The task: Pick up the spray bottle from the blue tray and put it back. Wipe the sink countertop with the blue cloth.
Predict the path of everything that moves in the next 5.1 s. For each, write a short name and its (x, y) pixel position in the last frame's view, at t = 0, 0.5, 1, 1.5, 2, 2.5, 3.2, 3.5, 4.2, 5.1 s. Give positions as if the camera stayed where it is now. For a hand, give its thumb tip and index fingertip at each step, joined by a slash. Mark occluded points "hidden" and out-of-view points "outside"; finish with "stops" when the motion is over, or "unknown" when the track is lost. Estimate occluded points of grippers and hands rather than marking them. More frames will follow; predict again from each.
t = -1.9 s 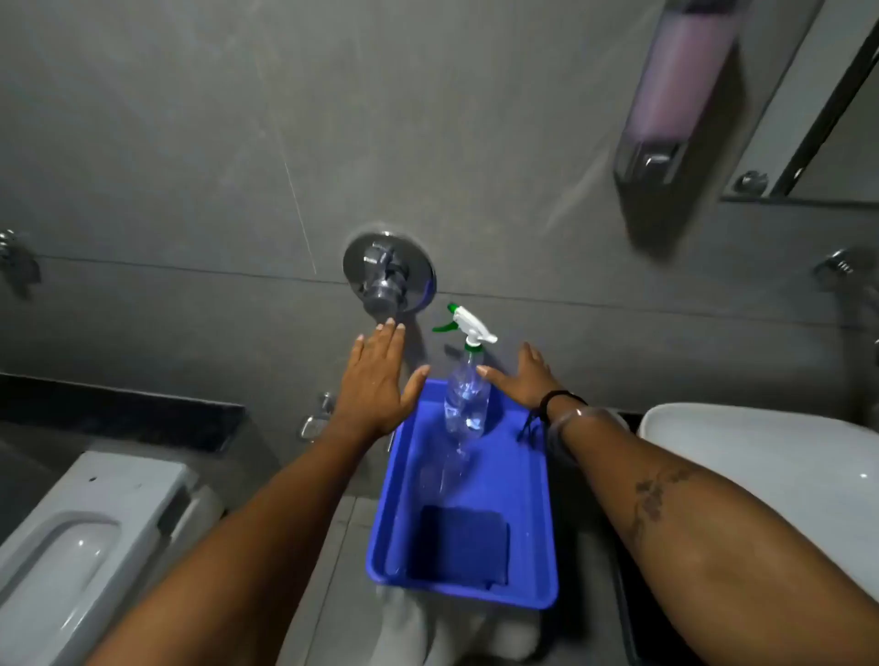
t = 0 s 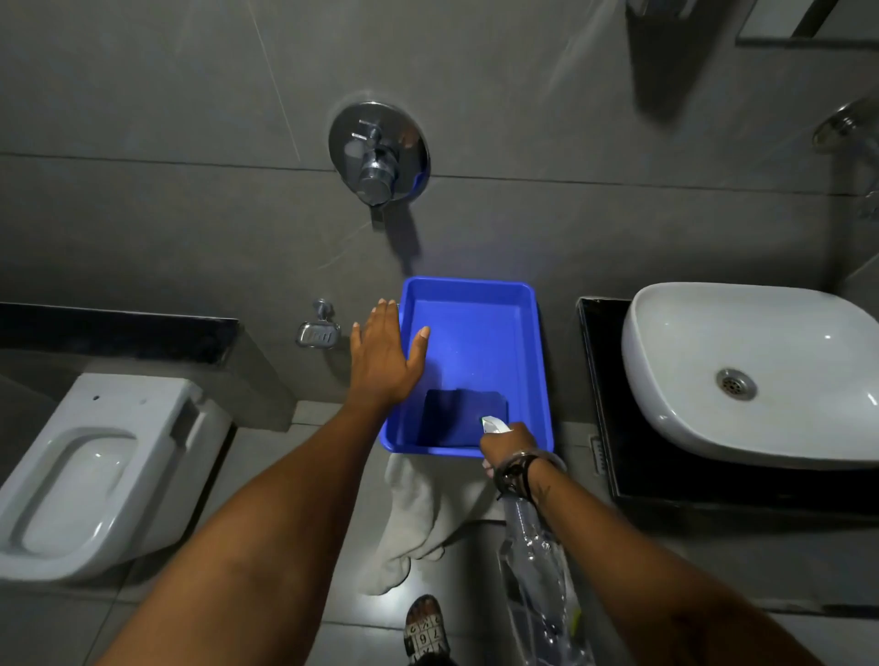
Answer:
clear spray bottle with white and green trigger: (533, 556) (524, 560) (508, 376) (461, 272) (463, 288) stops
blue cloth: (463, 416) (463, 416) (463, 416) (463, 416) (463, 416) (458, 408) (537, 378) (622, 408) (642, 474) (647, 478)
left hand: (420, 329)/(390, 303) (401, 326)/(370, 301) (404, 238)/(380, 220) (420, 267)/(400, 235) (435, 300)/(414, 272) (440, 417)/(421, 407) (491, 344)/(516, 355) (570, 377)/(587, 381) (621, 438)/(611, 435) (657, 484)/(613, 452)
right hand: (484, 436)/(487, 435) (482, 430)/(495, 435) (480, 258)/(466, 241) (455, 214)/(463, 198) (449, 288)/(487, 272) (470, 406)/(483, 399) (557, 373)/(549, 358) (622, 401)/(607, 383) (641, 468)/(641, 456) (795, 381)/(788, 392)

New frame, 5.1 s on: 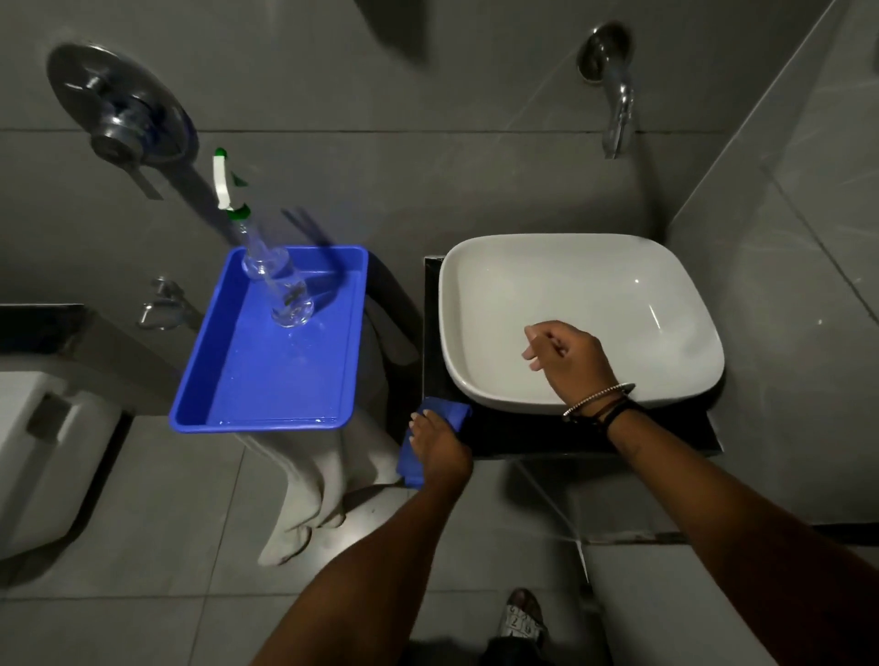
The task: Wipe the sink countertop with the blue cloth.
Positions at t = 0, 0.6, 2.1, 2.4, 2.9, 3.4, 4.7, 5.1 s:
blue cloth: (433, 437) (460, 435) (434, 266) (434, 280) (445, 413) (441, 429) (613, 445) (674, 436)
left hand: (451, 441)/(418, 413) (474, 442)/(450, 401) (440, 275)/(423, 257) (443, 292)/(426, 270) (442, 405)/(427, 381) (462, 420)/(426, 403) (496, 337)/(443, 309) (497, 336)/(444, 304)
right hand: (529, 330)/(524, 342) (536, 356)/(538, 334) (540, 373)/(553, 353) (540, 369)/(552, 349) (547, 385)/(557, 368) (546, 369)/(561, 350) (602, 434)/(612, 422) (645, 424)/(679, 414)

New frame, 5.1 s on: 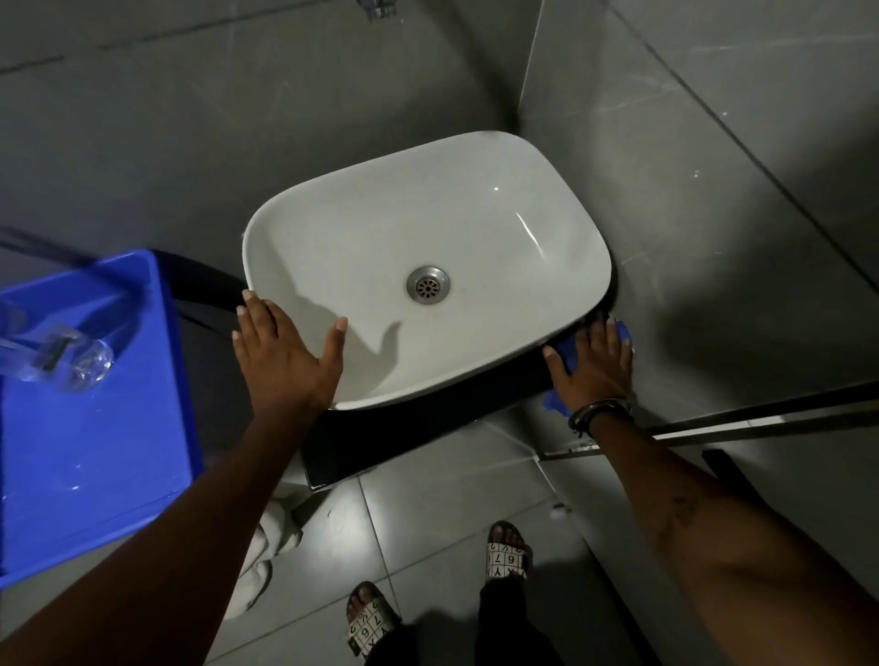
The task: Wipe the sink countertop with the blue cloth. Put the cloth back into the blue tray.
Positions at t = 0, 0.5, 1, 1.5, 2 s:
blue cloth: (580, 364) (543, 391) (333, 560) (46, 589) (73, 470)
left hand: (339, 323)/(261, 301) (331, 322)/(261, 305) (290, 508)/(292, 486) outside (32, 504)/(34, 491)
right hand: (550, 353)/(583, 328) (533, 388)/(561, 367) (316, 485)/(284, 506) (32, 520)/(48, 541) (89, 460)/(111, 432)

